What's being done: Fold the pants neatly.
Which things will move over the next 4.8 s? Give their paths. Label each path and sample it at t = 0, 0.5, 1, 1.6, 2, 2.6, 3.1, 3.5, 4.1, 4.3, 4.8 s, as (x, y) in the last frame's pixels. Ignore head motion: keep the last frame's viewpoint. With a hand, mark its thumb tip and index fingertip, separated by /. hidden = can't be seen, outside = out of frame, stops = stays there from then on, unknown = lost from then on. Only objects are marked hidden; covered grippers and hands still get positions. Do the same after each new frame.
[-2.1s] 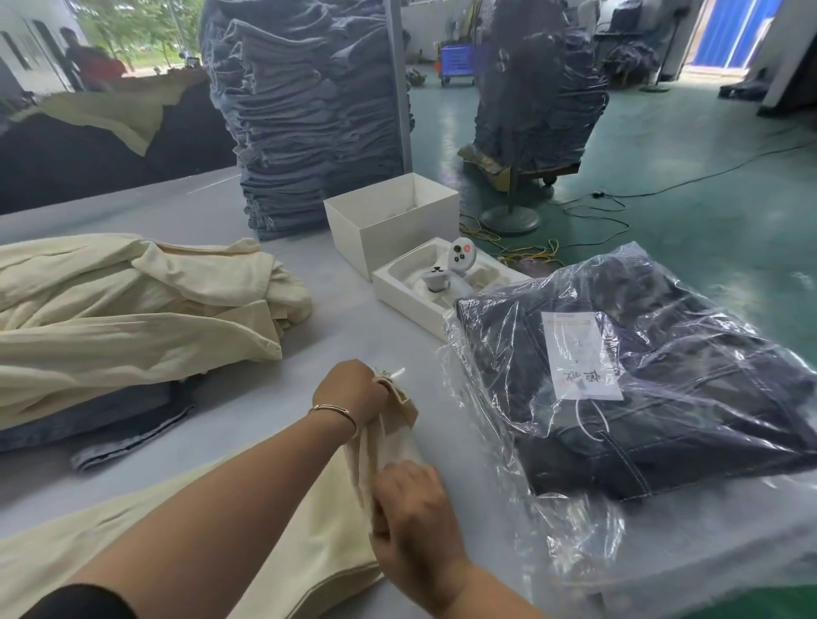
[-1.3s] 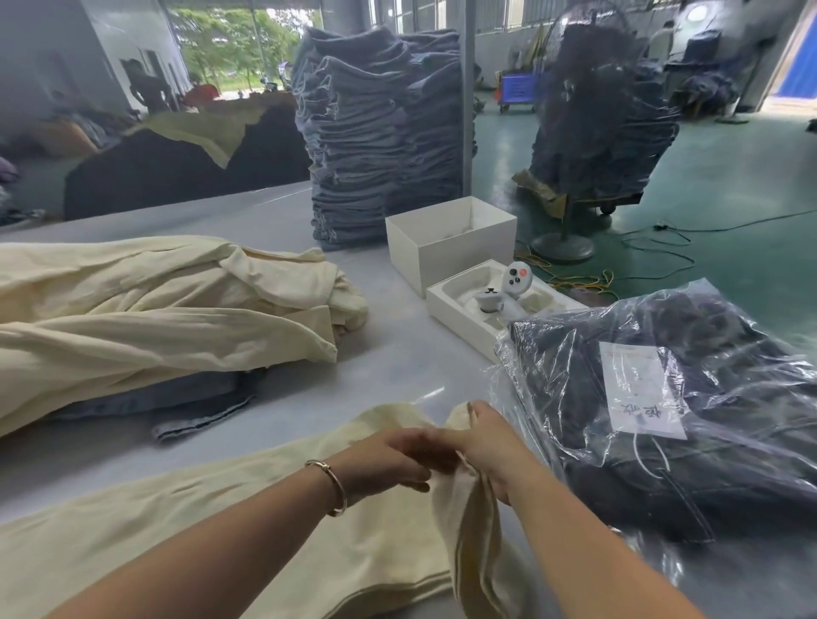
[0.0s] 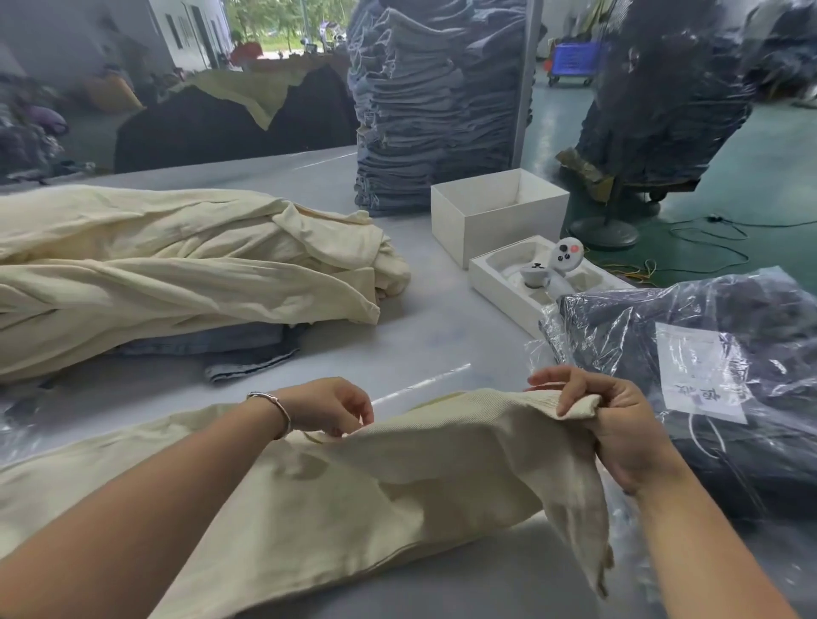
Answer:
cream pants: (274, 517) (269, 509) (211, 453) (376, 475) (361, 483) (280, 499) (270, 492) (237, 487) (173, 494) (95, 507) (34, 587)
left hand: (359, 438)/(368, 432) (373, 412)/(352, 403) (487, 371)/(460, 391) (516, 316)/(502, 315) (478, 290)/(496, 263) (380, 363)/(353, 385) (282, 415)/(285, 418) (257, 406)/(223, 418) (352, 404)/(348, 388) (364, 364)/(362, 365) outside/(8, 439)
right hand: (550, 421)/(566, 420) (544, 382)/(546, 362) (517, 350)/(513, 344) (534, 328)/(520, 335) (549, 418)/(552, 390) (567, 398)/(571, 401) (577, 445)/(541, 354) (583, 445)/(540, 390) (492, 377)/(475, 328) (320, 461)/(278, 386) (239, 443)/(188, 384)

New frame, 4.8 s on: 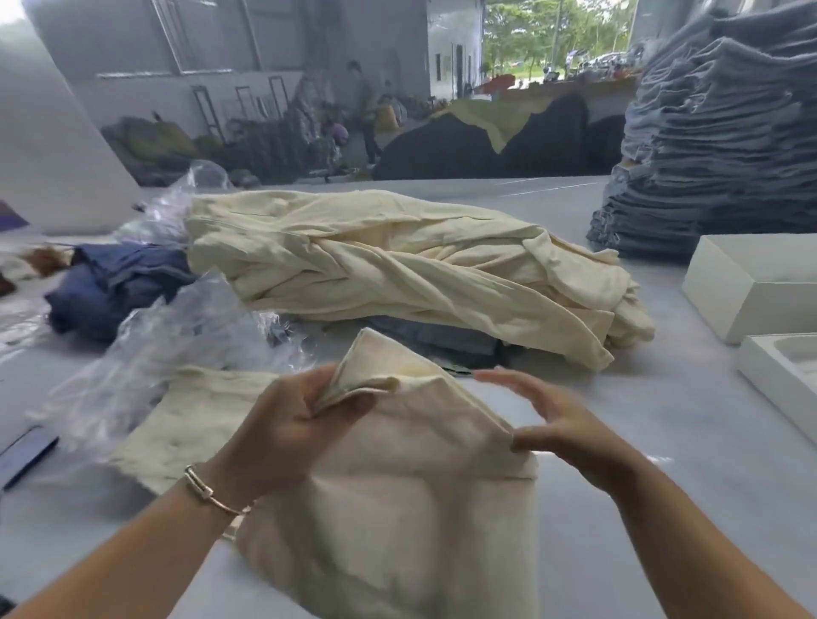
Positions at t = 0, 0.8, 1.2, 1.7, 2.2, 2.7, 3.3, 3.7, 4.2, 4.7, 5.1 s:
cream pants: (370, 491) (295, 447) (322, 460) (321, 462) (337, 457) (326, 471) (329, 471) (317, 472) (346, 475) (310, 451) (331, 457)
left hand: (374, 395)/(384, 379) (240, 360)/(230, 381) (259, 420)/(252, 431) (246, 403)/(214, 413) (255, 406)/(226, 419) (257, 434)/(258, 427) (260, 471)/(266, 463) (290, 421)/(311, 416) (216, 429)/(181, 416) (142, 374)/(157, 365) (260, 397)/(263, 356)
right hand: (507, 450)/(470, 378) (458, 477)/(449, 462) (493, 486)/(483, 470) (503, 487)/(491, 474) (527, 475)/(508, 468) (506, 471)/(536, 472) (497, 490)/(520, 464) (310, 450)/(338, 416) (419, 482)/(433, 483) (465, 467)/(473, 473) (586, 476)/(586, 478)

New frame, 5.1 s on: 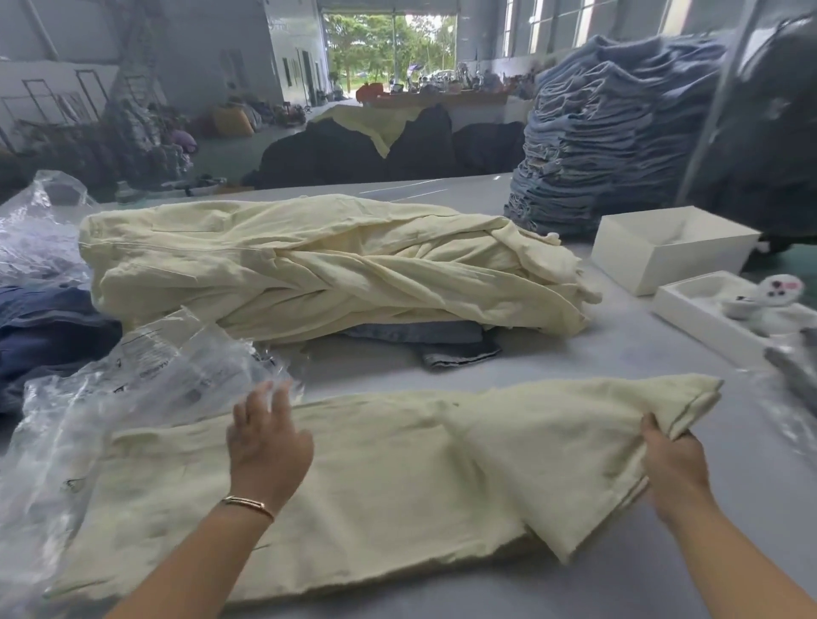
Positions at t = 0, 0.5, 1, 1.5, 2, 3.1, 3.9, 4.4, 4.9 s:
cream pants: (383, 479) (540, 427) (592, 438) hidden hidden hidden (566, 433) (524, 442) (604, 426)
left hand: (298, 437)/(287, 390) (633, 423)/(596, 377) (719, 542)/(690, 494) unknown
right hand: (643, 413)/(636, 416) outside (816, 400)/(810, 364) unknown

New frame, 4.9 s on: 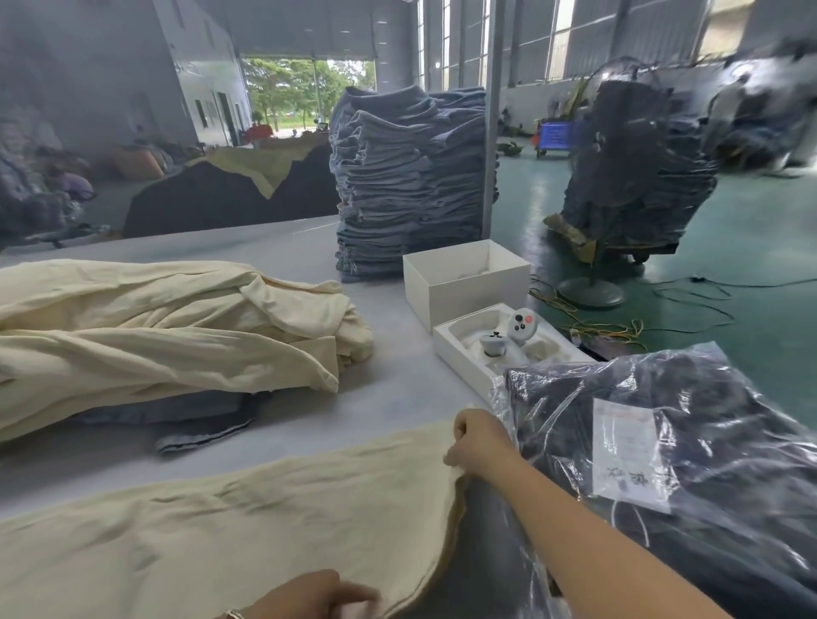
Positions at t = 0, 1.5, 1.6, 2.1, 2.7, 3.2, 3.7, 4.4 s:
cream pants: (217, 536) (211, 544) (203, 551) (197, 543) (226, 549) (231, 530) (241, 526) (267, 518)
left hand: (372, 594)/(371, 595) (417, 454)/(413, 444) (398, 429)/(396, 443) (420, 432)/(437, 422) (220, 484)/(225, 468) (210, 485)/(187, 489) (195, 461)/(193, 470) (217, 490)/(174, 496)
right hand: (448, 453)/(461, 440) (405, 412)/(410, 426) (410, 416)/(410, 429) (393, 394)/(405, 405) (493, 408)/(470, 406) (496, 403)/(477, 402) (492, 405)/(473, 404) (476, 397)/(471, 395)

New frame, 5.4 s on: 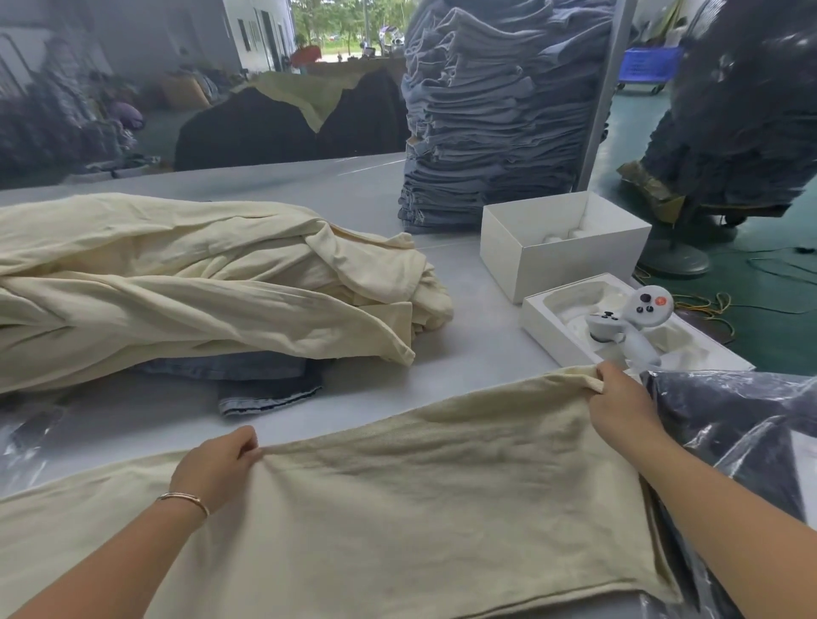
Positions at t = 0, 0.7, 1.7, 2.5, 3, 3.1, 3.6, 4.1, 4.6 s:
cream pants: (300, 530) (285, 556) outside (27, 594) outside outside outside outside outside
left hand: (258, 442)/(246, 455) (262, 512)/(234, 483) (139, 534)/(176, 565) (173, 567)/(128, 593) outside/(191, 554) outside/(216, 567) outside outside outside
right hand: (597, 392)/(591, 386) (602, 405)/(591, 395) (136, 566)/(159, 574) (356, 510)/(380, 512) (353, 516)/(367, 513) (361, 524)/(362, 512) (285, 531)/(325, 442) (163, 587)/(200, 548) outside/(46, 603)

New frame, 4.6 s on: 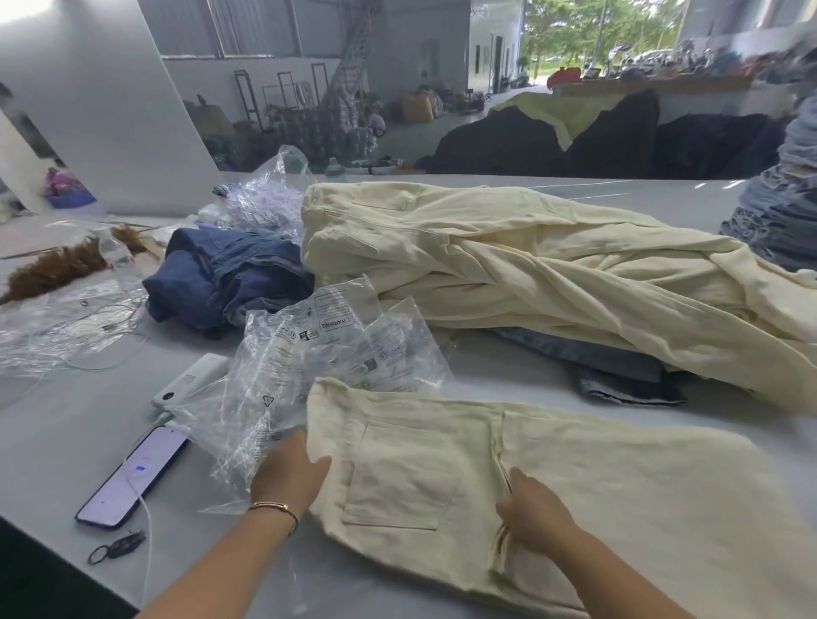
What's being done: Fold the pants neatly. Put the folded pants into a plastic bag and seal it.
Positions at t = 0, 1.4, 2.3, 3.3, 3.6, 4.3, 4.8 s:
cream pants: (536, 491) (707, 532) (687, 569) (691, 573) (691, 573) (691, 573) (651, 551)
clear plastic bag: (345, 364) (345, 364) (345, 364) (372, 407) (388, 389) (434, 445) (386, 407)
left hand: (327, 451)/(309, 438) (563, 506)/(517, 498) (577, 506)/(556, 450) (405, 478)/(407, 493) (425, 431)/(420, 443) (529, 521)/(524, 533) (348, 358)/(346, 363)
right hand: (503, 492)/(508, 485) (751, 536)/(800, 500) (644, 548)/(664, 495) (664, 480)/(684, 444) (560, 484)/(557, 491) (536, 491)/(537, 515) (631, 477)/(666, 408)

